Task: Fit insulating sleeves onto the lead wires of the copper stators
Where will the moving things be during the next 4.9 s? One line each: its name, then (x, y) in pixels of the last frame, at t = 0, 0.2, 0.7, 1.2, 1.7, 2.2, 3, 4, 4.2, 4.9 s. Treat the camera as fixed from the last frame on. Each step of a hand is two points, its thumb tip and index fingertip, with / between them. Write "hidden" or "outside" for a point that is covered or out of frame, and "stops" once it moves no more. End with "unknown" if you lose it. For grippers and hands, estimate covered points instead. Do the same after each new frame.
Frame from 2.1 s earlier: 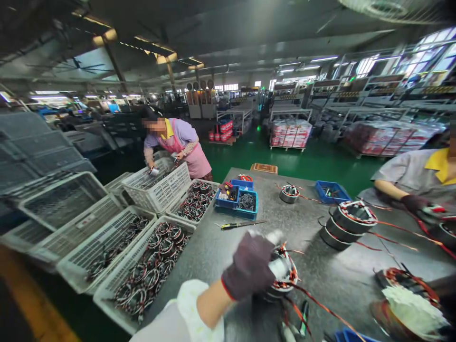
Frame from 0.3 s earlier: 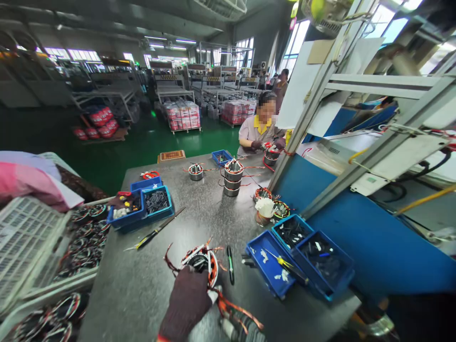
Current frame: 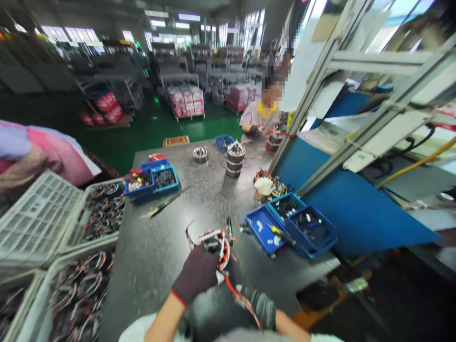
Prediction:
copper stator with lead wires: (213, 251) (221, 248) (220, 256) (216, 255) (217, 253) (216, 256) (219, 251) (225, 246) (225, 247) (221, 248)
copper stator with lead wires: hidden hidden (220, 271) (220, 271) hidden hidden hidden (240, 246) (240, 247) (235, 245)
blue bin of dark sleeves: (311, 229) (311, 229) (311, 229) (311, 229) (311, 229) (311, 229) (311, 229) (319, 220) (321, 221) (320, 225)
left hand: (219, 266)/(223, 259) (220, 275)/(223, 258) (209, 284)/(205, 263) (204, 255)/(191, 245) (205, 258)/(200, 248) (202, 248)/(198, 245) (214, 251)/(215, 237) (222, 235)/(217, 228) (220, 234)/(216, 228) (218, 234)/(214, 230)

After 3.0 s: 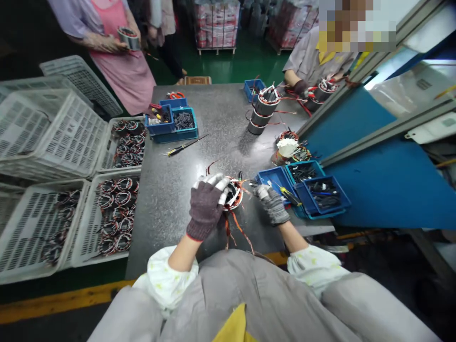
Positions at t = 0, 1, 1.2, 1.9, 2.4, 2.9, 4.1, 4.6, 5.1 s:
copper stator with lead wires: hidden (247, 193) (247, 194) (243, 192) (244, 191) hidden (238, 193) (242, 195) (242, 194)
blue bin of dark sleeves: (323, 196) (331, 189) (333, 190) stops
left hand: (223, 191)/(226, 181) (232, 181)/(229, 175) (231, 179)/(227, 175) (229, 179)/(224, 176) (231, 182)/(229, 177) (227, 184)/(226, 181) (227, 182)/(224, 180) stops
right hand: (256, 187)/(253, 193) (307, 197)/(308, 202) (307, 197)/(309, 200) (310, 167)/(308, 166) (293, 171)/(293, 169) (249, 179)/(244, 180) (296, 177)/(295, 175) (256, 191)/(254, 191) (317, 181)/(316, 180)

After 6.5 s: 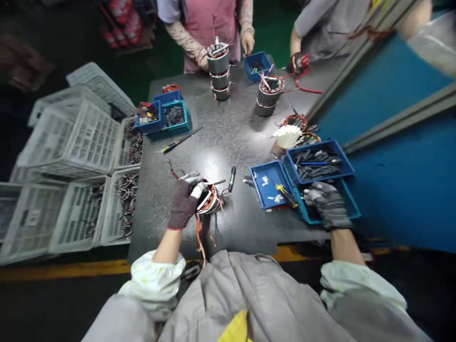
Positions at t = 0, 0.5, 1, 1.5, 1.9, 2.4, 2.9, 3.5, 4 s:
black insulating sleeve: hidden hidden hidden hidden hidden (258, 193) (225, 190) (226, 185) (223, 188)
right hand: (295, 186)/(295, 187) (234, 187)/(234, 189) (226, 194)/(222, 194) (242, 195)/(237, 194) (313, 197)/(314, 197) (259, 194)/(257, 194) (228, 188)/(225, 189) (240, 206)/(239, 207) (259, 215)/(261, 218)

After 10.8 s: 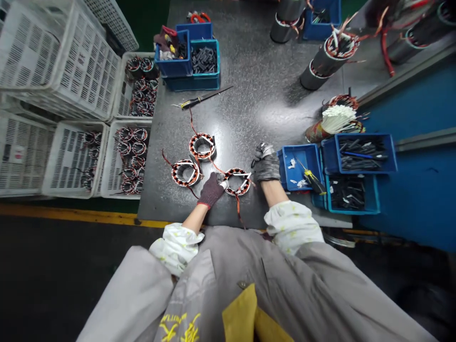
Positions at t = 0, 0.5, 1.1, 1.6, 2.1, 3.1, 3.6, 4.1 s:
copper stator with lead wires: (237, 181) (238, 184) (233, 183) (235, 184) (234, 184) (239, 184) (230, 188) (181, 194)
left hand: (226, 185)/(220, 180) (237, 189)/(239, 186) (223, 180)/(219, 175) (232, 191)/(234, 177) (221, 182)/(215, 177) (234, 177)/(235, 173) (228, 185)/(221, 171) (179, 185)/(178, 170)

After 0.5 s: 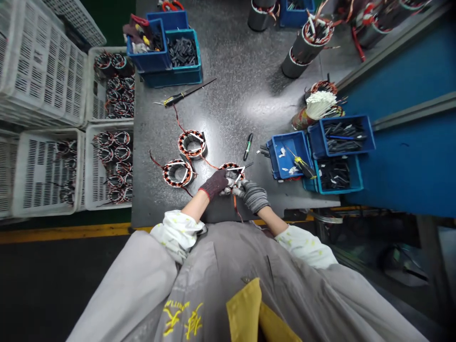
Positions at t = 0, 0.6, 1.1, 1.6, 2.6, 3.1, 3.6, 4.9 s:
copper stator with lead wires: (232, 179) (227, 178) (229, 179) (228, 179) (233, 178) (225, 183) (174, 195) (156, 171)
left hand: (231, 183)/(233, 181) (216, 176)/(212, 171) (226, 186)/(227, 171) (215, 179)/(208, 174) (227, 172)/(227, 168) (222, 181)/(214, 167) (171, 186)/(168, 171) (287, 147)/(288, 144)
right hand: (234, 190)/(238, 190) (235, 183)/(233, 181) (234, 183)/(232, 180) (225, 190)/(231, 185) (226, 146)/(225, 156) (232, 170)/(231, 180) (212, 144)/(210, 146) unknown

